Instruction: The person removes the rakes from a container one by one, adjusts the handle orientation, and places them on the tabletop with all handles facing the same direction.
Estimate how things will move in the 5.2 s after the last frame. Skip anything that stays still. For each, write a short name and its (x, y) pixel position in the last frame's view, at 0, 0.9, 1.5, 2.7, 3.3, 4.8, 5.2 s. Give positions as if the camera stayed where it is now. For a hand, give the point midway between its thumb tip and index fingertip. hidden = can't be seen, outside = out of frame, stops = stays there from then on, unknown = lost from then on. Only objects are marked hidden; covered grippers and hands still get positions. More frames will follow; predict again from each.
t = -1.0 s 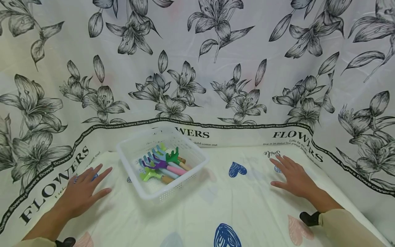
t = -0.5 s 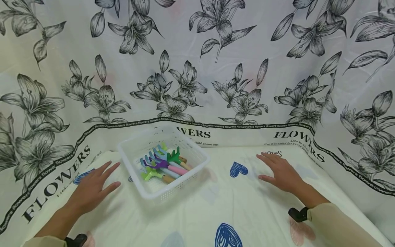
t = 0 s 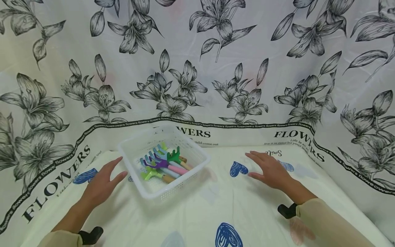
left hand: (118, 165) (127, 162) stops
right hand: (244, 166) (219, 163) (202, 157) (174, 157) (173, 171) (174, 167) (176, 168)

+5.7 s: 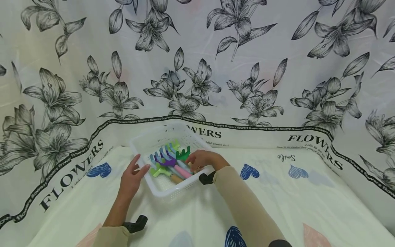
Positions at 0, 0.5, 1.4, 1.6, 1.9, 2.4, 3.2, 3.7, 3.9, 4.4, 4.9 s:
dark green rake with pale wooden handle: (187, 160) (187, 160) (188, 154) (189, 151) (193, 145) (204, 143) (226, 144) (232, 155) (233, 161) stops
right hand: (183, 169) (183, 170) (189, 151) (191, 147) (196, 144) (207, 141) (222, 144) (227, 157) (228, 161) (230, 164) (228, 167)

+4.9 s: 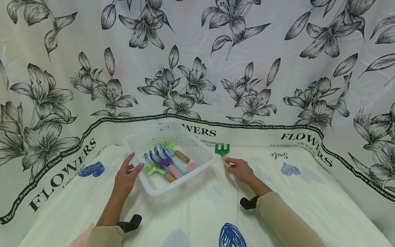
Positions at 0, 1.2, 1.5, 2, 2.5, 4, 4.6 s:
right hand: (223, 166) (221, 168) (220, 168) (219, 168) (218, 167) (197, 147) (177, 150)

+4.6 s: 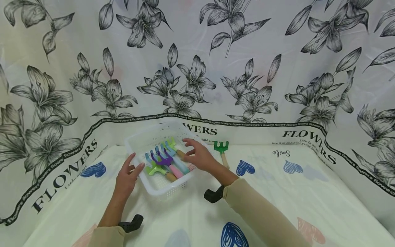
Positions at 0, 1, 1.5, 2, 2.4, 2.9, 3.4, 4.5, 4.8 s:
right hand: (177, 149) (167, 169) (167, 174) (169, 174) (169, 174) (171, 166) (171, 168) (169, 170) (169, 165)

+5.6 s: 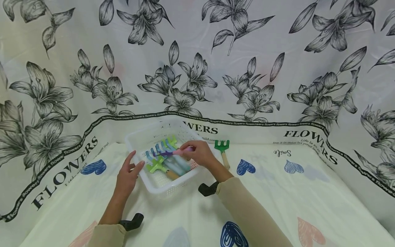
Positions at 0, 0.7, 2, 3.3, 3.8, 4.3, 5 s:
purple rake with pink handle: (177, 152) (183, 155) (206, 134) (242, 152) (245, 152) (246, 153) (243, 157)
right hand: (176, 152) (185, 145) (218, 126) (245, 148) (250, 153) (250, 157) (246, 168)

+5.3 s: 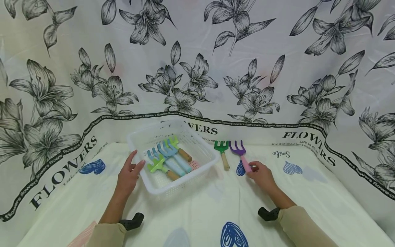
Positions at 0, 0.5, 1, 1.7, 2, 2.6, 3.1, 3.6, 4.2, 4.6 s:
right hand: (244, 170) (243, 170) (243, 171) (243, 172) (244, 167) (233, 148) (211, 146) (191, 152) (180, 152) (177, 153)

